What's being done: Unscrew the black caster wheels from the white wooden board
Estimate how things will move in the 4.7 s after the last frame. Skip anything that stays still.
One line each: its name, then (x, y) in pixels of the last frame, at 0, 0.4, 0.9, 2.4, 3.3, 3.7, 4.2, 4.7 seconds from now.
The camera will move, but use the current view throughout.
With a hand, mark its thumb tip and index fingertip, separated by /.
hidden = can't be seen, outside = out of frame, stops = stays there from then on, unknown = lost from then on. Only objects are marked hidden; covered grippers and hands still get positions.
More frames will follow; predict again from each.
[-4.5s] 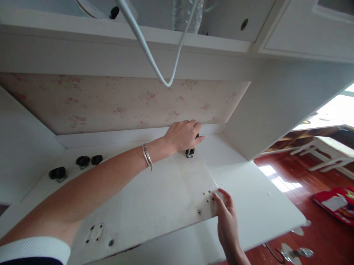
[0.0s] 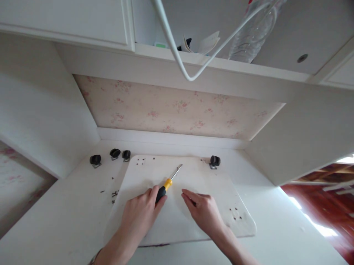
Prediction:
yellow and black screwdriver: (166, 185) (167, 187) (165, 187) (164, 186) (241, 161) (240, 160) (235, 154) (238, 156)
small dark metal screw: (183, 192) (173, 197) (167, 200) hidden hidden hidden hidden hidden
left hand: (163, 196)/(157, 192) (162, 204)/(161, 203) (169, 201)/(173, 206) (103, 197)/(102, 194) (173, 216)/(172, 212) (170, 216)/(170, 211) (207, 173)/(209, 167) (243, 152)/(252, 155)
right hand: (186, 194)/(181, 192) (176, 202)/(169, 196) (170, 209)/(163, 201) (162, 197)/(155, 193) (246, 161)/(249, 157) (245, 159)/(245, 156) (238, 153)/(235, 151) (242, 154)/(235, 152)

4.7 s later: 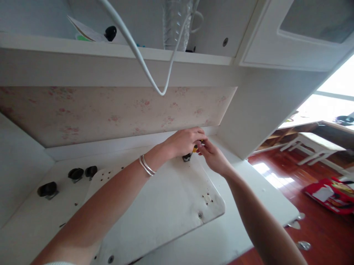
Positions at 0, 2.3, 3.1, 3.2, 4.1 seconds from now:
left hand: (198, 143)/(206, 143) (197, 139)/(197, 136) (199, 141)/(200, 138) (199, 141)/(200, 137) (203, 144)/(195, 143)
right hand: (198, 144)/(195, 143) (231, 233)/(249, 249) (217, 200)/(226, 213) (218, 198)/(226, 210) (219, 193)/(220, 195)

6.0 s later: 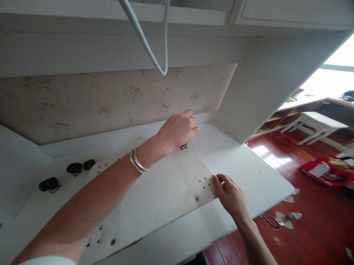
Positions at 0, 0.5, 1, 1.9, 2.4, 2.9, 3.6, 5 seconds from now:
left hand: (198, 128)/(191, 129) (199, 130)/(191, 132) (193, 131)/(189, 133) (195, 127)/(192, 126) (199, 128)/(196, 125) (197, 125)/(191, 126) (191, 136)/(199, 132) (206, 134)/(209, 129)

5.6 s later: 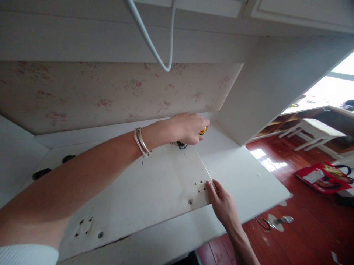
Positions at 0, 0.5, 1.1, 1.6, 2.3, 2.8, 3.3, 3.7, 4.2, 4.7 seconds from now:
yellow and black screwdriver: (200, 133) hidden hidden hidden (190, 138) (190, 136) (195, 134) (196, 133) (198, 134) (193, 134)
left hand: (200, 138)/(202, 134) (207, 143)/(204, 133) (208, 137)/(199, 127) (203, 139)/(203, 129) (193, 117)/(198, 129) (158, 139)/(155, 147) (155, 140)/(153, 146) stops
right hand: (208, 182)/(206, 183) (207, 184)/(206, 184) (210, 181)/(205, 185) (211, 174)/(208, 175) (194, 133)/(196, 124) (186, 127)/(201, 127) (191, 124)/(206, 127) (192, 124)/(204, 123) (195, 127)/(200, 124) (191, 126)/(197, 128)

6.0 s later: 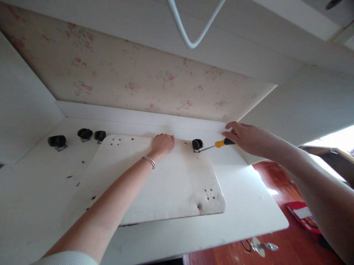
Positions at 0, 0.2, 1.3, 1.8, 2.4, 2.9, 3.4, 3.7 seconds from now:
yellow and black screwdriver: (223, 143) (221, 142) (221, 141) (222, 141) (222, 144) (223, 144) (241, 148) hidden
right hand: (225, 133)/(224, 131) (222, 140)/(220, 133) (223, 140)/(217, 134) (223, 135)/(222, 131) (222, 140)/(218, 134) (226, 142)/(220, 138) (250, 150)/(246, 146) unknown

